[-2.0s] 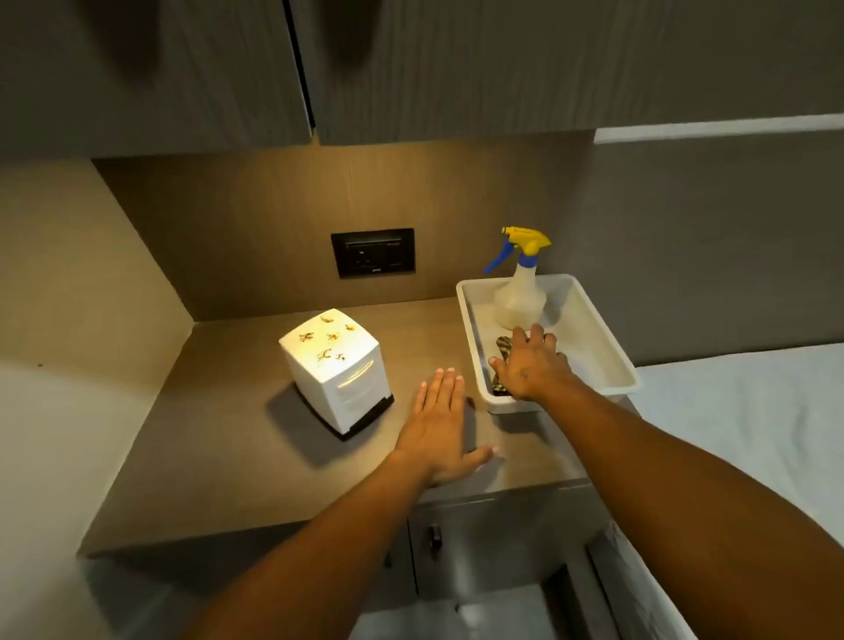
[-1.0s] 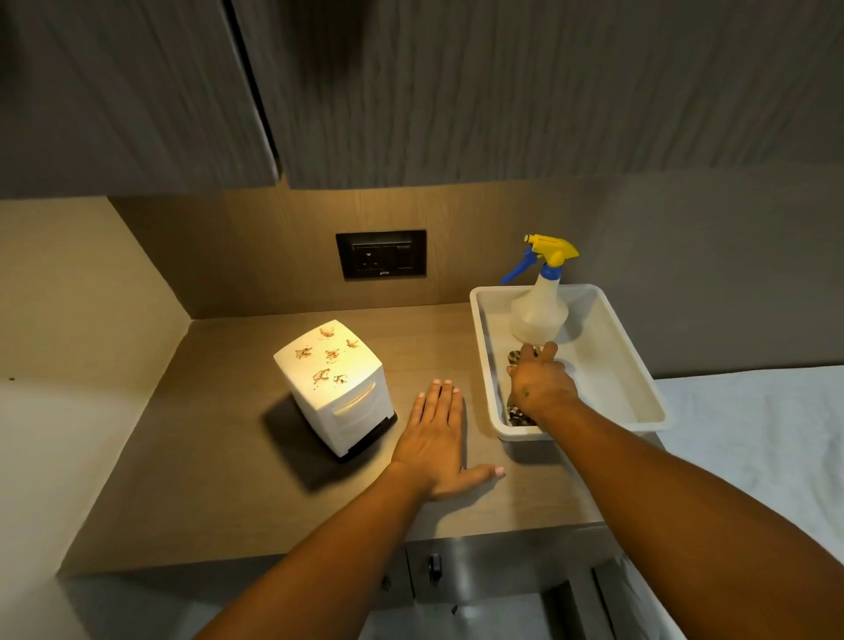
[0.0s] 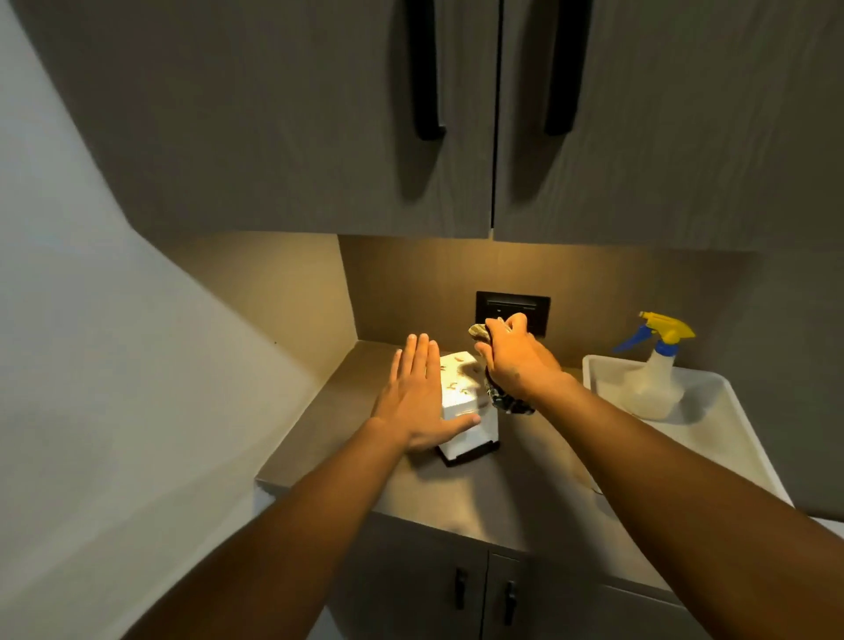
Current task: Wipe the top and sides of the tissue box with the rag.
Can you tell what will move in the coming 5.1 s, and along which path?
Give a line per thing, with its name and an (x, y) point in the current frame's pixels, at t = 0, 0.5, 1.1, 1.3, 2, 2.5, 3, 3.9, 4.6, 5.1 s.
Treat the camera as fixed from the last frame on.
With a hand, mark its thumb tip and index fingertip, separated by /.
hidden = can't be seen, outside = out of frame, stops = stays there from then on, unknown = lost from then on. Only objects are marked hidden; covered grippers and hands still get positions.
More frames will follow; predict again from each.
checkered rag: (498, 375) (479, 389) (476, 386) (480, 373) (459, 379) (456, 389) (449, 384) (471, 405) (495, 400) (498, 399)
left hand: (479, 413)/(432, 339) (466, 424)/(406, 361) (469, 425)/(430, 366) (469, 423)/(431, 364) (469, 425)/(431, 364) (468, 427)/(428, 364) (470, 425)/(439, 371) (468, 425)/(432, 367) stops
right hand: (479, 342)/(487, 333) (470, 357)/(480, 351) (466, 364)/(473, 353) (467, 348)/(476, 346) (448, 368)/(449, 355) (440, 366)/(433, 359) (431, 364)/(423, 356) (472, 408)/(454, 378) (505, 406)/(477, 369) (513, 424)/(482, 372)

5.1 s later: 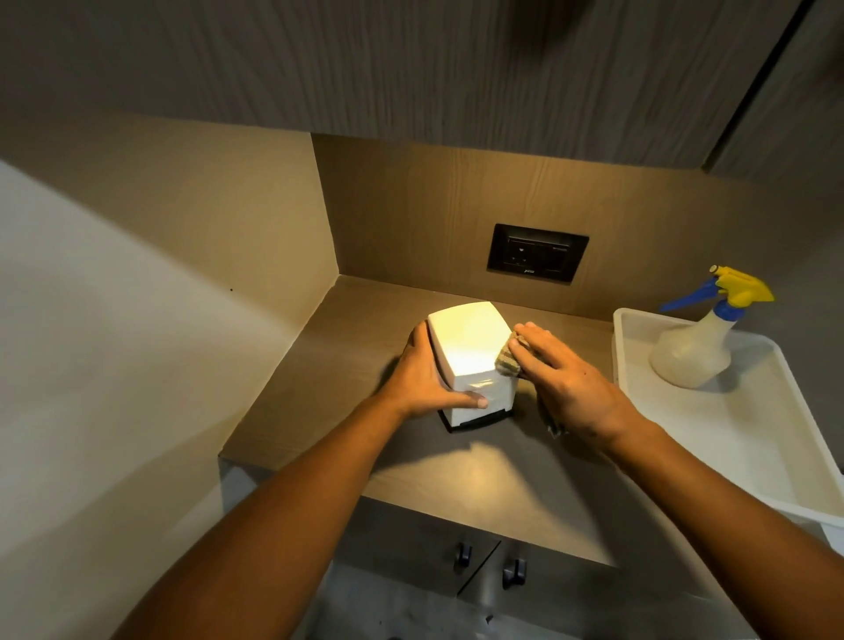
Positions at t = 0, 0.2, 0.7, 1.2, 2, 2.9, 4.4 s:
checkered rag: (530, 376) (501, 384) (492, 339) (453, 345) (476, 333) (460, 343) (459, 360)
right hand: (540, 399)/(510, 339) (503, 391)/(476, 347) (488, 308)/(483, 314) (442, 317)/(431, 312) (462, 301)/(454, 299) (448, 311)/(435, 303) (453, 334)/(436, 317)

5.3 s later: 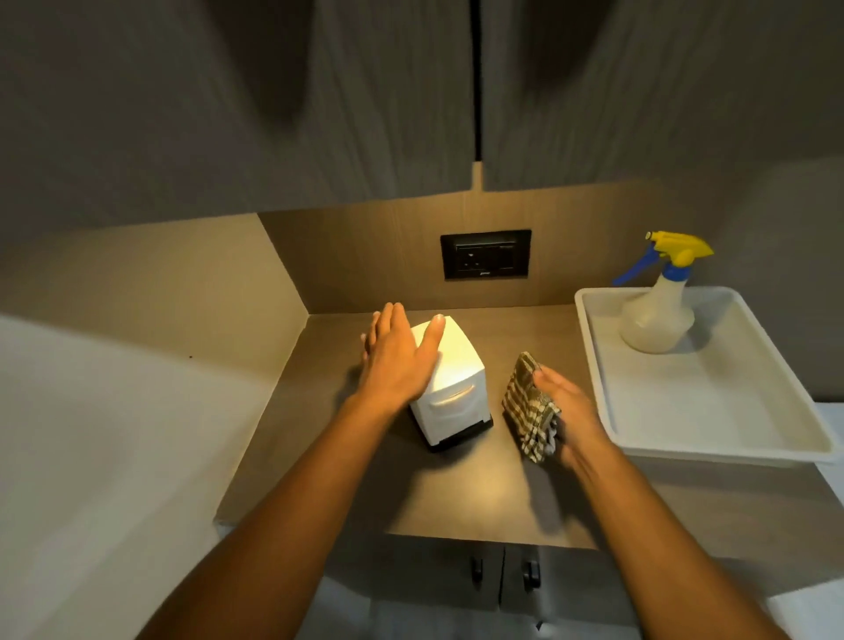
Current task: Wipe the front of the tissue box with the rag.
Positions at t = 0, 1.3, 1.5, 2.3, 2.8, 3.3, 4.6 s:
checkered rag: (530, 409) (451, 394) (462, 408) (458, 420) (455, 395) (458, 432) (572, 362)
left hand: (439, 319)/(396, 301) (436, 338)/(429, 309) (438, 337)/(430, 309) (438, 336)/(430, 309) (434, 335)/(429, 310) (435, 336)/(428, 310) (476, 331)/(446, 291)
right hand: (532, 377)/(528, 368) (468, 348)/(464, 331) (478, 366)/(470, 354) (476, 379)/(472, 360) (468, 348)/(455, 333) (482, 387)/(473, 374) (592, 318)/(580, 306)

